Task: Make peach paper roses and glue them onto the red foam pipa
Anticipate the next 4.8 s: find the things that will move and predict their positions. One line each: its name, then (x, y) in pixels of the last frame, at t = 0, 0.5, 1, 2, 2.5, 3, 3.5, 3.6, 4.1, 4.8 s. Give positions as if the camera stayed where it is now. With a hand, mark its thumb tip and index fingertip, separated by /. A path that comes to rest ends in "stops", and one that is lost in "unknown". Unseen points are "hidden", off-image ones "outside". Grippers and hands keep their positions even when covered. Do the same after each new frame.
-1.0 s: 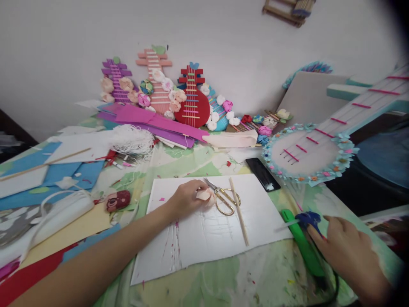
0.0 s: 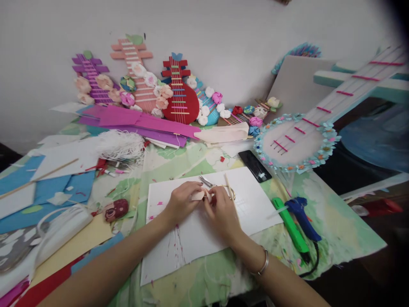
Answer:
left hand: (200, 195)/(202, 193) (203, 194)/(205, 191) (203, 194)/(208, 189) (200, 196)/(208, 190) (200, 197)/(210, 192) (203, 199)/(207, 196) (205, 200)/(208, 200) (204, 200)/(208, 199) (202, 199)/(208, 198) (201, 199)/(208, 195)

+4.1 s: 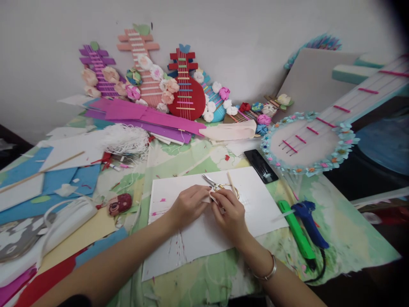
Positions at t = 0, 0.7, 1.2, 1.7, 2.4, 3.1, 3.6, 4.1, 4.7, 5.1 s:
peach paper rose: (210, 198) (209, 198) (212, 198) (212, 197) (208, 200) (209, 197) (208, 194) (209, 188) (207, 196) (206, 201)
left hand: (205, 199)/(212, 198) (204, 198)/(213, 194) (206, 201)/(215, 200) (203, 192)/(203, 193) (200, 195)/(203, 192) (202, 192)/(207, 190) (203, 191)/(205, 180) (212, 198)/(208, 177) (203, 197)/(209, 182) (206, 204)/(213, 190)
right hand: (217, 201)/(211, 194) (215, 202)/(210, 196) (215, 200)/(212, 202) (210, 204)/(214, 185) (210, 207)/(207, 191) (212, 206)/(207, 191) (211, 202)/(211, 189) (215, 198)/(216, 185) (217, 198)/(214, 185) (216, 196)/(213, 188)

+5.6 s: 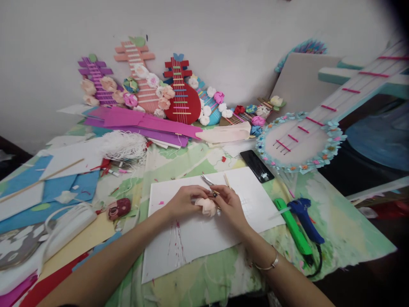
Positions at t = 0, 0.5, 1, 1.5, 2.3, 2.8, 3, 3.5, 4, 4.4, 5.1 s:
peach paper rose: (206, 206) (207, 198) (205, 198) (206, 199) (205, 196) (205, 198) (206, 197) (205, 196) (205, 195) (204, 194) (207, 191)
left hand: (204, 206)/(210, 202) (204, 201)/(205, 194) (205, 203)/(211, 194) (205, 203)/(212, 195) (207, 193)/(203, 190) (209, 195)/(205, 191) (208, 195)/(204, 191) (206, 194)/(207, 190) (205, 194)/(204, 189) (205, 194)/(203, 186) (209, 205)/(211, 176)
right hand: (214, 196)/(211, 189) (209, 205)/(208, 187) (213, 204)/(209, 186) (214, 202)/(208, 192) (212, 203)/(208, 186) (217, 198)/(211, 187) (217, 199)/(210, 188) (214, 199)/(210, 191) (221, 196)/(215, 190) (222, 194)/(218, 189) (212, 201)/(212, 182)

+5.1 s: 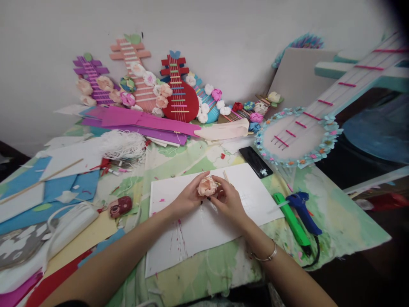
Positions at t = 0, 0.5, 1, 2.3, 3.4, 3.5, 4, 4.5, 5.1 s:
peach paper rose: (207, 187) (208, 189) (208, 191) (205, 193) (202, 190) (203, 192) (205, 195) stops
blue hot glue gun: (301, 207) (301, 207) (301, 207) (301, 207) (280, 213) (277, 214) (235, 218) (233, 219) (233, 220)
left hand: (209, 200)/(210, 172) (209, 197)/(211, 178) (208, 197)/(213, 189) (203, 200)/(200, 204) (198, 199)/(202, 200) (199, 202)/(203, 202) (199, 205)/(202, 207) (200, 206)/(204, 206) (200, 206)/(207, 204)
right hand: (212, 196)/(212, 178) (212, 197)/(209, 181) (214, 196)/(210, 184) (305, 217)/(319, 214) unknown

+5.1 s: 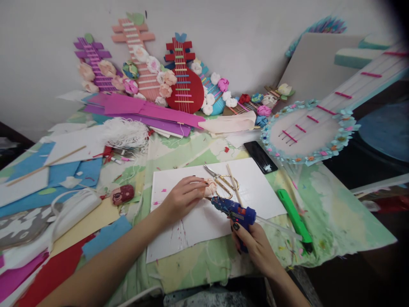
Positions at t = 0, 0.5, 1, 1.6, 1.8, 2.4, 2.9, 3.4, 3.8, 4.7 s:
blue hot glue gun: (236, 214) (239, 215) (270, 213) (308, 210) stops
left hand: (202, 198)/(209, 196) (202, 197)/(206, 197) (202, 195)/(204, 196) (202, 197)/(204, 198) (202, 197)/(203, 197) (201, 197)/(203, 197) (202, 195)/(204, 196) (202, 195)/(200, 193) (204, 197)/(204, 186) (203, 198)/(203, 191)
right hand: (234, 222)/(238, 242) (237, 225)/(234, 234) unknown

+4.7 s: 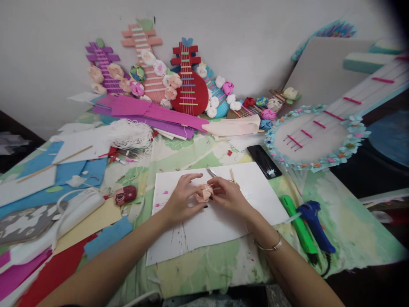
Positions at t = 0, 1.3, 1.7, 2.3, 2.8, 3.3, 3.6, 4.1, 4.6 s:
peach paper rose: (204, 193) (205, 195) (205, 196) (205, 197) (205, 193) (203, 199) (203, 199) (206, 204) (201, 207)
left hand: (205, 202)/(205, 195) (201, 203)/(210, 200) (200, 202)/(209, 199) (202, 200)/(209, 195) (198, 196)/(208, 187) (204, 202)/(206, 181) (194, 192)/(196, 189) (202, 206)/(203, 190) (197, 206)/(206, 200)
right hand: (213, 196)/(208, 185) (211, 197)/(205, 187) (213, 192)/(209, 191) (212, 193)/(211, 197) (209, 191)/(210, 183) (210, 196)/(208, 186) (215, 192)/(211, 187) (221, 200)/(213, 194) (212, 200)/(208, 193)

